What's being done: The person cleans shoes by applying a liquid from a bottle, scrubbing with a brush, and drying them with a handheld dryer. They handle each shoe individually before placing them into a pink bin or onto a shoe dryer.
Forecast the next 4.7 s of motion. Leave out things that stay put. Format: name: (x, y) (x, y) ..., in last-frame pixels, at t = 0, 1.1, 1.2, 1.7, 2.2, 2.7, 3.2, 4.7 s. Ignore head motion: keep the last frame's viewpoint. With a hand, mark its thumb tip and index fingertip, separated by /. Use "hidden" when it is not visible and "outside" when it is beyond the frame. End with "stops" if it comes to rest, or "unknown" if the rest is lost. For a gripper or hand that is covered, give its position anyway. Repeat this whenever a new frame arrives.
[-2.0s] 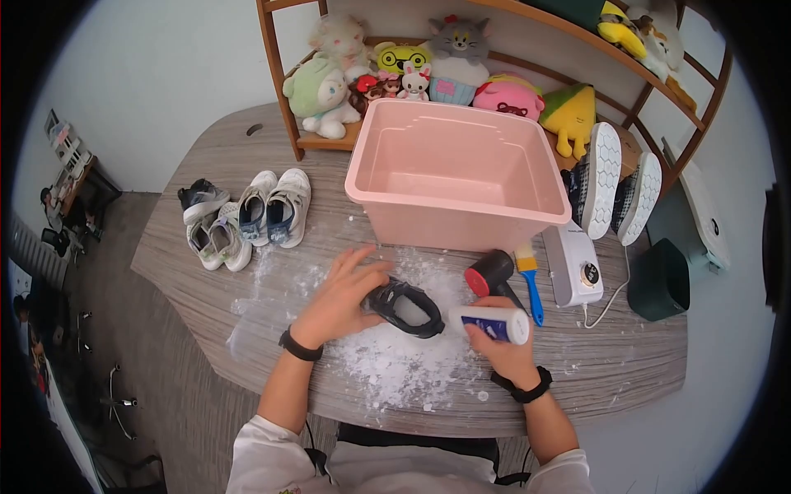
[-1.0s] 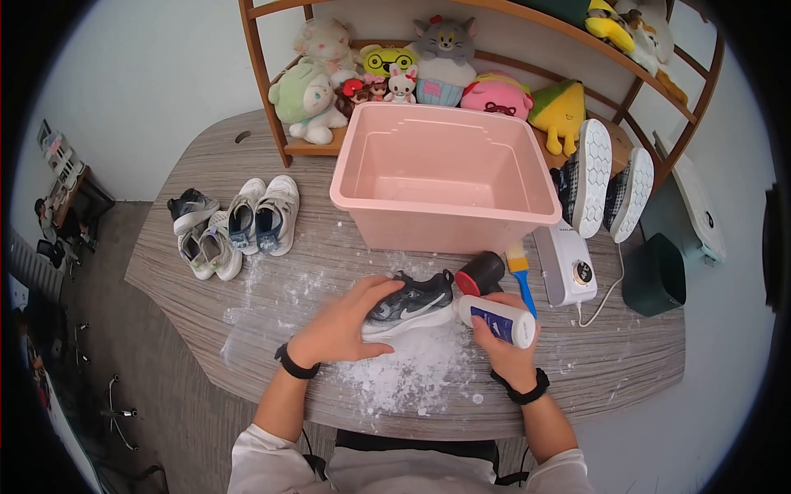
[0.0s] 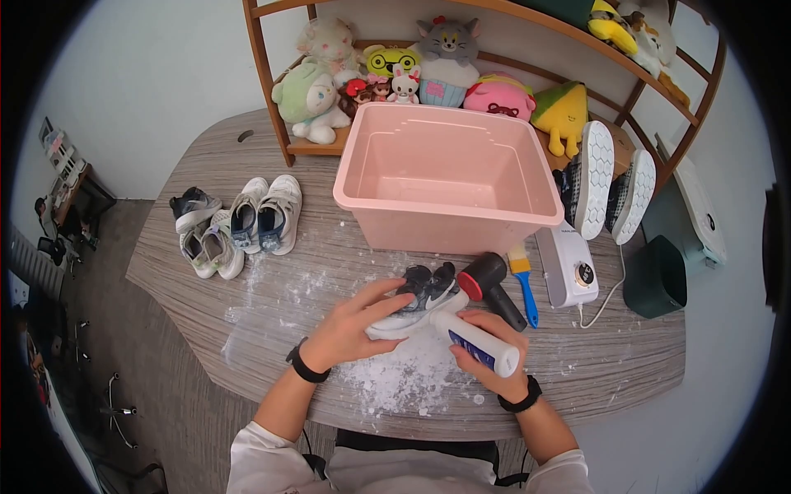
white bottle with blue label: (477, 343) (481, 352) (472, 363) (470, 367) (470, 370) (484, 328) (480, 327) (490, 312)
right hand: (452, 348)/(465, 318) (453, 363)/(462, 330) (448, 373)/(455, 339) (441, 377)/(451, 344) (442, 379)/(452, 347) (459, 338)/(468, 308) (457, 330)/(469, 302) (466, 316)/(482, 290)

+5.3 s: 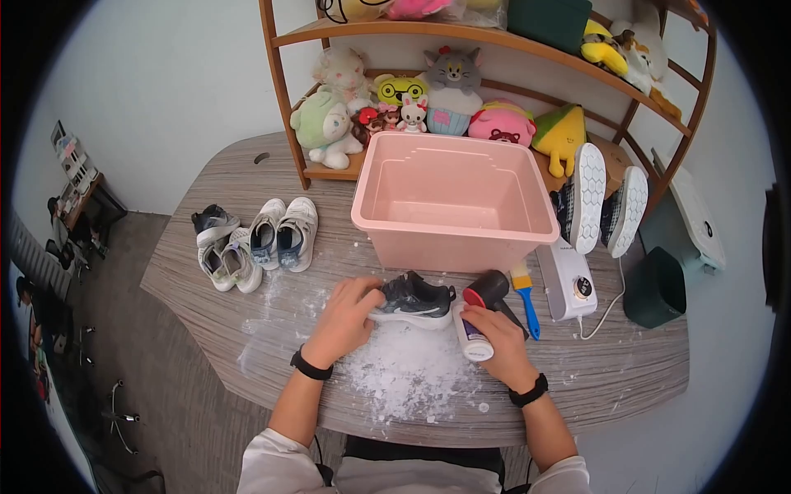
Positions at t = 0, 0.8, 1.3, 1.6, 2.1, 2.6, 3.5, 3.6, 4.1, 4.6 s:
black sneaker with white swoosh: (409, 303) (397, 312) (397, 307) (395, 306) (392, 304) (423, 307) (431, 324) stops
black and red handheld dryer: (489, 290) (489, 290) (489, 290) (489, 290) (490, 292) (494, 291) (499, 283) (493, 288) (489, 295) (480, 306)
left hand: (367, 318)/(376, 304) (375, 325)/(395, 294) (379, 325)/(400, 302) (422, 351)/(426, 331) (413, 340)/(390, 326) (408, 337)/(396, 328) (420, 346)/(394, 345) stops
right hand: (468, 342)/(468, 312) (482, 344)/(461, 323) (488, 340)/(471, 322) (494, 326)/(488, 310) (496, 319)/(509, 298) (495, 320)/(512, 300) (500, 312)/(502, 298) (495, 313)/(498, 300) (493, 325)/(497, 309) (481, 334)/(490, 315)

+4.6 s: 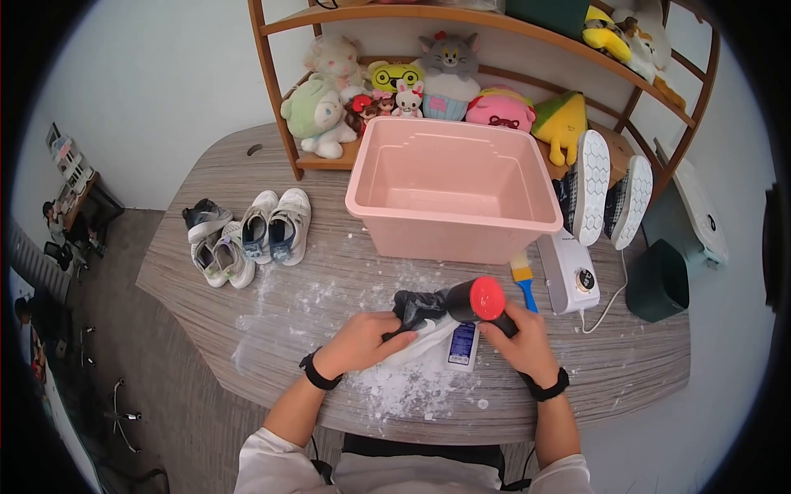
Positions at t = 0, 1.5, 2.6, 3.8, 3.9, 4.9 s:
black sneaker with white swoosh: (424, 317) (421, 309) (421, 306) (416, 300) (414, 299) (401, 296)
black and red handheld dryer: (478, 301) (482, 293) (476, 300) (468, 311) (464, 315) (458, 320)
left hand: (413, 338)/(386, 340) (405, 336)/(398, 323) (414, 343)/(407, 321) (413, 339)/(404, 315) (412, 338)/(403, 314) (410, 337)/(397, 314)
right hand: (480, 329)/(490, 309) (481, 320)/(491, 307) (477, 326)/(486, 307) (465, 340)/(475, 318) (463, 344)/(473, 320) (458, 347)/(468, 323)

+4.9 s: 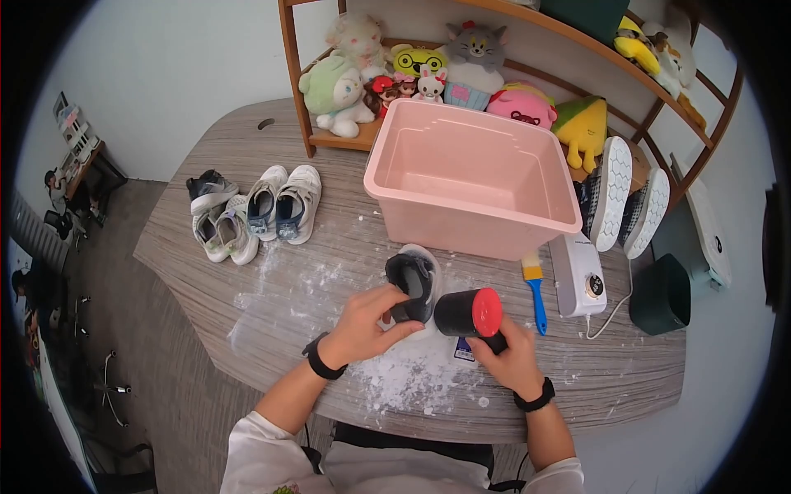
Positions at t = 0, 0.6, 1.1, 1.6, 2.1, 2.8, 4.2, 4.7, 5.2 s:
black sneaker with white swoosh: (413, 285) (403, 283) (402, 289) (409, 290) (427, 287) (425, 287) (433, 289) (423, 280) (422, 280)
black and red handheld dryer: (470, 315) (468, 311) (469, 308) (489, 292) (501, 286) (489, 295) (468, 315) (469, 312) (463, 320)
left hand: (419, 328)/(408, 303) (415, 336)/(413, 317) (372, 300)/(396, 262) (383, 307)/(383, 271) (398, 305)/(390, 280) (410, 322)/(396, 286) (420, 331)/(408, 307) (412, 326)/(406, 307) (412, 328)/(408, 311)
right hand: (467, 343)/(479, 319) (466, 338)/(480, 319) (469, 334)/(482, 316) (487, 317)/(497, 305) (505, 302)/(501, 309) (485, 319)/(501, 304) (469, 342)/(479, 321) (468, 339)/(480, 319) (461, 348)/(474, 327)

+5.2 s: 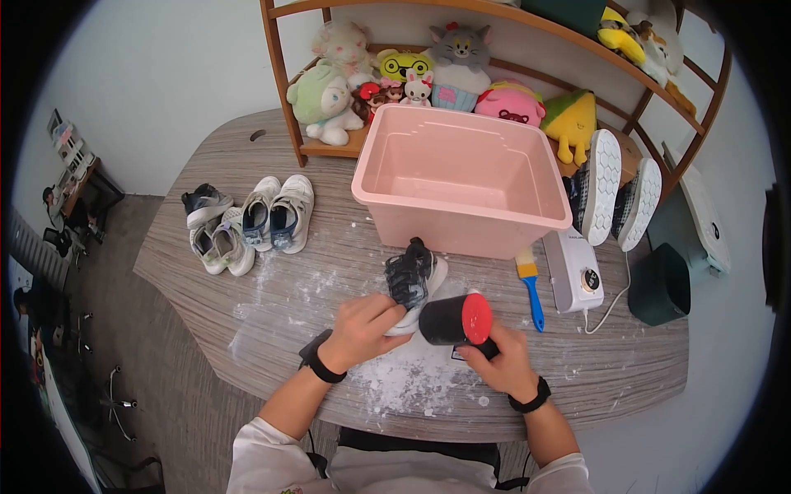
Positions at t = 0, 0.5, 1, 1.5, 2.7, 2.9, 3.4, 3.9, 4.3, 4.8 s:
black and red handheld dryer: (457, 321) (456, 326) (435, 358) (468, 315) (484, 292) (499, 280) (503, 282) (505, 284) stops
left hand: (407, 331)/(402, 314) (409, 335)/(404, 317) (407, 333)/(408, 319) (417, 334)/(406, 315) (413, 333)/(403, 310) (412, 333)/(404, 311) (405, 335)/(403, 310) (401, 336)/(403, 308) (397, 330)/(400, 303) (379, 314)/(383, 287)
right hand: (457, 349)/(468, 327) (457, 349)/(470, 331) (444, 369)/(455, 341) (466, 342)/(477, 319) (474, 318)/(489, 300) (487, 303)/(501, 291) (487, 305)/(501, 293) (484, 309)/(499, 292) (489, 303)/(503, 290) (505, 307)/(521, 282)

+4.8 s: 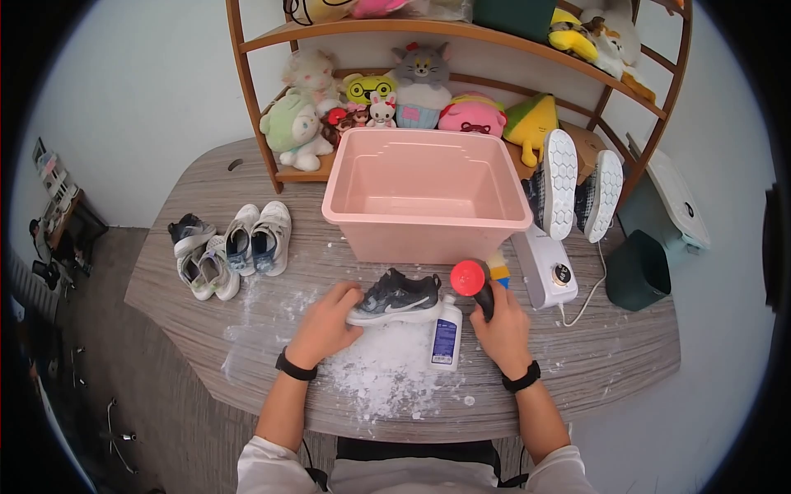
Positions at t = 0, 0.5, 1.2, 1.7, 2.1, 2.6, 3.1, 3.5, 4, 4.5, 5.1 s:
black sneaker with white swoosh: (394, 299) (394, 305) (427, 310) (531, 306) (531, 318) (522, 325) stops
black and red handheld dryer: (471, 282) (469, 288) (558, 320) stops
plaid shoe with white sole: (554, 185) (554, 185) (554, 185) (554, 185) (554, 185) (554, 185) (557, 182) (552, 177) (574, 152) (496, 148) hidden
plaid shoe with white sole: (599, 196) (599, 196) (599, 196) (599, 196) (599, 196) (599, 196) (601, 196) (604, 191) (624, 169) (561, 149) (484, 153)
left hand: (358, 325)/(360, 300) (369, 336)/(356, 303) (405, 332)/(397, 302) (512, 314)/(528, 283) (552, 296)/(559, 277) (574, 254)/(582, 212) (580, 232)/(575, 180) (573, 226)/(564, 178) (597, 209)/(585, 158) (527, 195)/(489, 149) (448, 192)/(445, 181)
right hand: (478, 309)/(491, 284) (476, 318)/(491, 289) (490, 355)/(498, 297) (548, 345)/(573, 311) (536, 351)/(567, 324) (578, 305)/(596, 290) (587, 229)/(609, 220) (592, 223)/(612, 217) (613, 208)/(641, 198) (601, 190)/(601, 163) (495, 148)/(487, 165)

